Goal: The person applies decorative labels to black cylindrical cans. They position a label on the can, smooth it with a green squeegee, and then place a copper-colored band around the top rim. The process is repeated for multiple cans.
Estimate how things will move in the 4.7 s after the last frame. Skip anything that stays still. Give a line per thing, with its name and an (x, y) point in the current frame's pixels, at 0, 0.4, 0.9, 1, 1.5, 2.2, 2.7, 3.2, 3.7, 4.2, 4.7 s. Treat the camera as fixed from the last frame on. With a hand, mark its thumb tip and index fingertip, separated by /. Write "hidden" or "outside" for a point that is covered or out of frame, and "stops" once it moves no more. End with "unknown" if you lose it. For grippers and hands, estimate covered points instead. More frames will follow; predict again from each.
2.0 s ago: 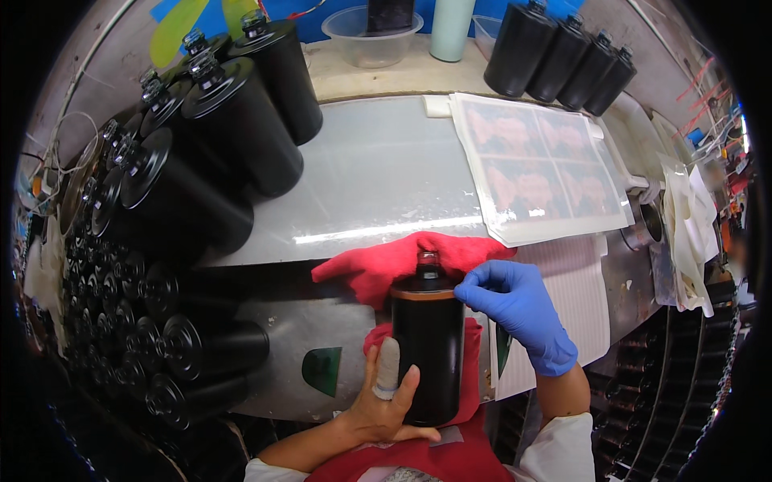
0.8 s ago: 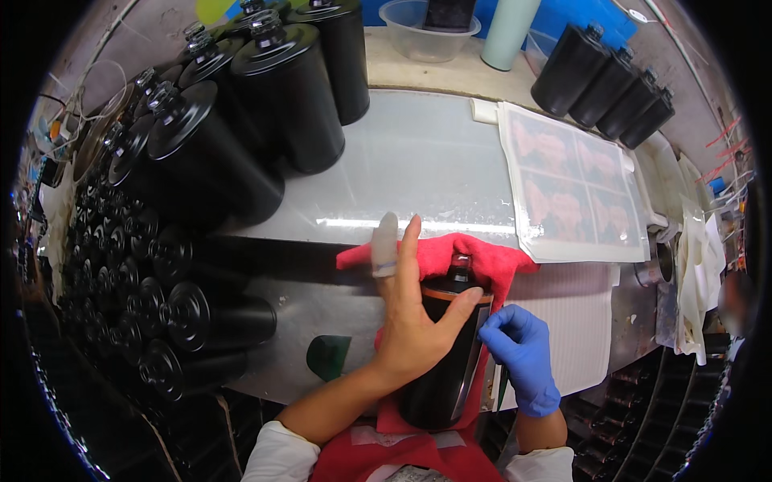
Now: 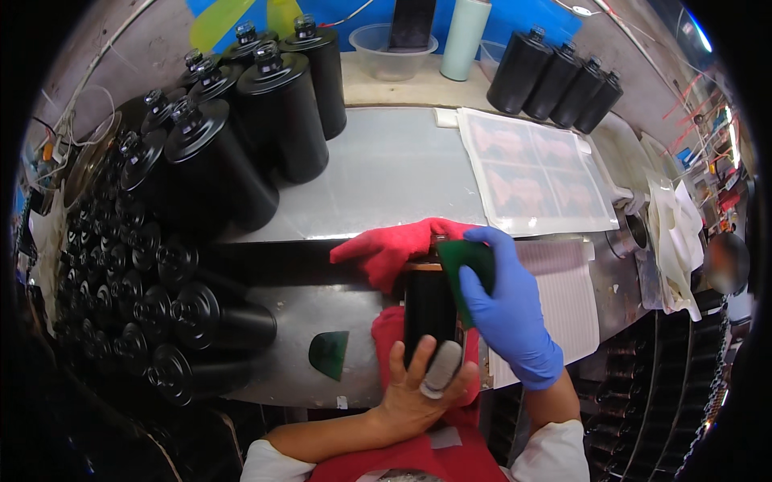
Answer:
black bottle with decorative label: (431, 316) (435, 328) (432, 326) (431, 323) (429, 327) (428, 324) (427, 321) (441, 328) (439, 325) stops
green squeegee: (464, 271) (493, 282) (489, 283) (486, 276) (484, 276) (532, 316) (511, 406) (519, 347) (522, 269) (522, 263) (610, 200)
translucent white cover sheet: (533, 172) (533, 172) (533, 172) (533, 172) (533, 172) (533, 172) (533, 172) (533, 172) (533, 172) (540, 175) (577, 143)
thin copper band: (422, 266) (438, 269) (439, 267) (437, 266) (436, 266) (440, 261) (442, 258) (461, 270) (453, 267) (444, 267) (444, 264)
left hand: (473, 392)/(472, 355) (437, 408)/(403, 339) (431, 409)/(396, 348) (446, 408)/(441, 364) (440, 409)/(405, 348) (427, 393)/(398, 330) (425, 394)/(389, 326) (443, 417)/(438, 398) (430, 393)/(432, 378) (415, 376)/(414, 357) (392, 364)/(392, 349)
right hand: (465, 271)/(472, 238) (496, 272)/(506, 247) (492, 273)/(499, 251) (489, 268)/(499, 241) (488, 268)/(496, 243) (542, 307)/(540, 294) (502, 389)/(507, 377) (501, 388)/(502, 380) (514, 238)/(517, 228) (516, 221)/(515, 219) (631, 163)/(630, 162)

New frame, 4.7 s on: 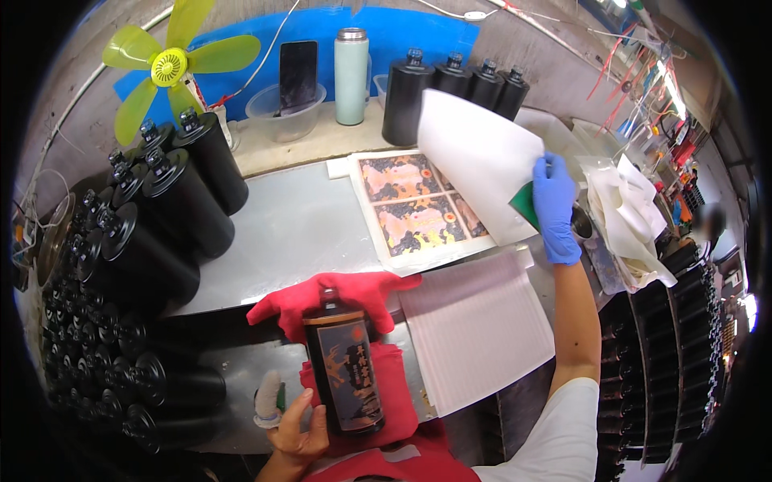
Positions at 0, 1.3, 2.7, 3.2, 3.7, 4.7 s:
green squeegee: (525, 205) (472, 441) (496, 326) (523, 361) (554, 290) (628, 294)
translucent white cover sheet: (480, 157) (621, 223) stops
translucent white cover sheet: (476, 331) (476, 331) (449, 310) (468, 307) (480, 268) (616, 231)
left hand: (314, 408)/(307, 395) (301, 429)/(291, 417) (287, 426)/(275, 414) (292, 421)/(286, 409) (299, 426)/(289, 413) (293, 406)/(287, 390)
right hand: (538, 160)/(540, 159) (459, 413)/(465, 403) (488, 273)/(494, 270) (506, 326)/(503, 304) (547, 255)/(542, 244) (637, 251)/(627, 252)

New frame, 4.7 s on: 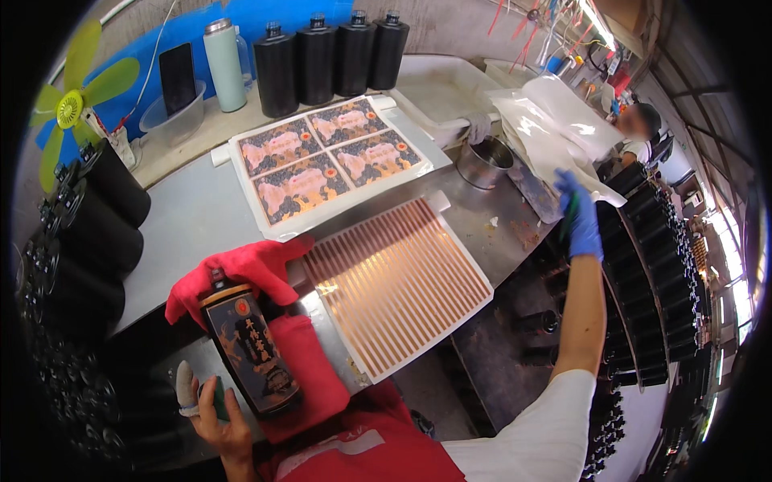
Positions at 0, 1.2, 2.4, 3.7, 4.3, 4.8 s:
green squeegee: (568, 219) (481, 254) (367, 424) (358, 413) (357, 408) (371, 406)
thin copper band: hidden (465, 246) (290, 408) (300, 402) stops
left hand: (223, 395)/(211, 379) (242, 404)/(231, 387) (262, 414)/(264, 415) (268, 403)/(257, 395) (268, 404)/(254, 390) (306, 413)/(246, 361)
right hand: (568, 172)/(557, 175) (454, 225)/(451, 224) (314, 402)/(320, 395) (319, 394)/(326, 386) (317, 391)/(324, 382) (321, 395)/(327, 388)

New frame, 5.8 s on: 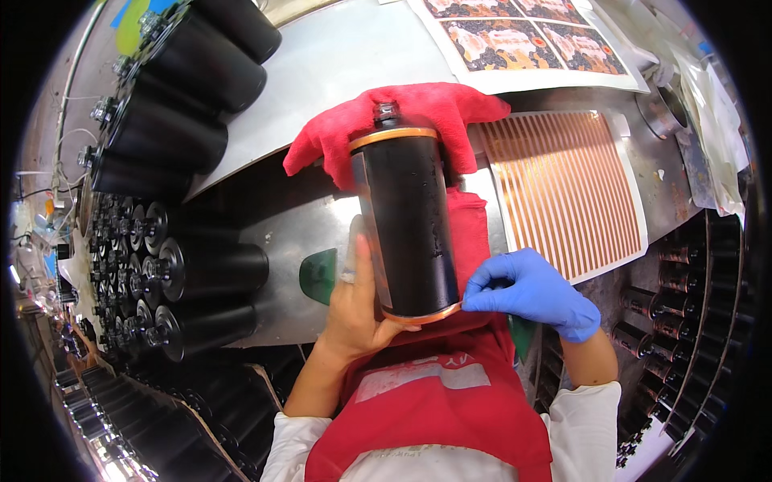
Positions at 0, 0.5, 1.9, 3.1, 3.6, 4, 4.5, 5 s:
green squeegee: (521, 335) (535, 345) (516, 339) (505, 343) (502, 341) (504, 340) (543, 280) (498, 328)
thin copper band: (428, 317) (441, 318) (423, 320) (433, 305) (432, 299) (433, 299) (416, 307) (426, 305)
left hand: (428, 324)/(356, 235) (452, 316)/(423, 233) (431, 331)/(366, 237) (420, 313)/(371, 224) (421, 312)/(375, 225) (412, 307)/(371, 223) (439, 308)/(371, 225) (440, 302)/(369, 225)
right hand: (471, 303)/(470, 298) (481, 316)/(478, 309) (467, 300)/(471, 296) (460, 297)/(467, 294) (459, 294)/(466, 293) (461, 291)/(468, 292) (548, 239)/(525, 251) (499, 320)/(509, 293)

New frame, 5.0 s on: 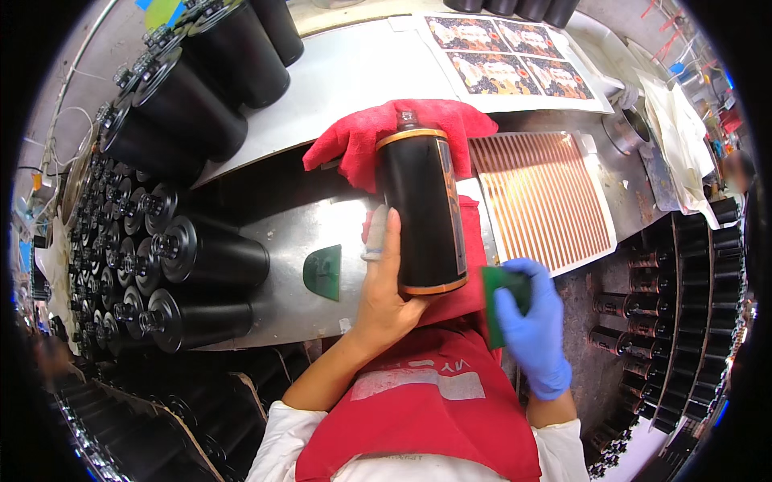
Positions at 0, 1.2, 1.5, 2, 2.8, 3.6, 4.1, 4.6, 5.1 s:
green squeegee: (502, 301) (481, 290) (463, 300) (476, 290) (476, 289) (477, 279) (488, 275) (508, 286) (470, 292)
left hand: (446, 287)/(392, 210) (421, 293)/(368, 216) (442, 294)/(426, 225) (430, 298)/(399, 225) (431, 297)/(382, 218) (401, 307)/(378, 277) (441, 310)/(458, 302) (430, 289)/(438, 265) (411, 309)/(423, 308)
right hand: (502, 294)/(509, 270) (481, 281)/(486, 259) (470, 293)/(476, 263) (482, 280)/(486, 255) (477, 277)/(481, 255) (476, 265)/(478, 240) (490, 260)/(491, 236) (509, 269)/(508, 248) (473, 277)/(469, 256)

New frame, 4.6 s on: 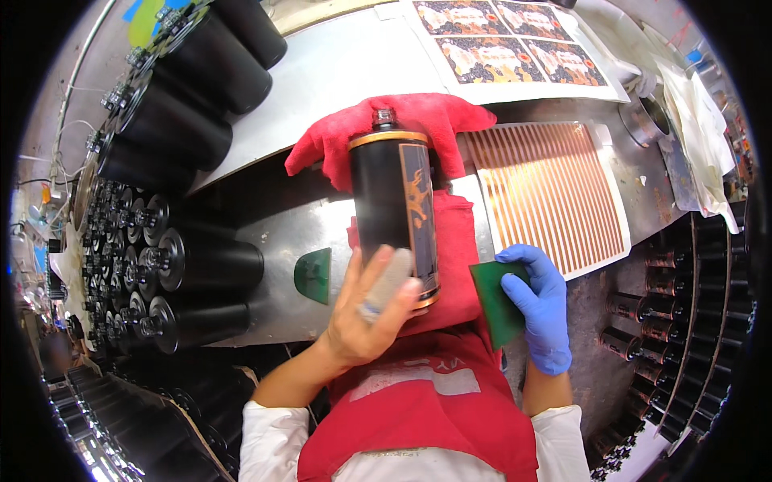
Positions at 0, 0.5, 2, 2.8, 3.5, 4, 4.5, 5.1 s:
black bottle with decorative label: (394, 214) (397, 218) (423, 263) (606, 377) (618, 384) (629, 392) stops
green squeegee: (498, 299) (458, 303) (544, 198) (607, 394) (619, 376) (632, 354) (533, 306) hidden
thin copper band: (388, 136) (389, 136) (450, 172) hidden hidden hidden hidden hidden
thin copper band: (426, 301) (421, 302) (396, 330) hidden hidden hidden hidden hidden
plain black bottle: hidden hidden hidden hidden hidden hidden (448, 258) (404, 177)
left hand: (413, 300)/(413, 281) (396, 317)/(404, 320) outside (469, 322)/(495, 310) (328, 80)/(325, 43) unknown
right hand: (500, 280)/(501, 256) (461, 287)/(458, 264) (460, 159)/(474, 153) (625, 381)/(621, 389) (623, 387)/(622, 391) (657, 325)/(655, 320) (526, 266)/(527, 220) (401, 281)/(409, 229)

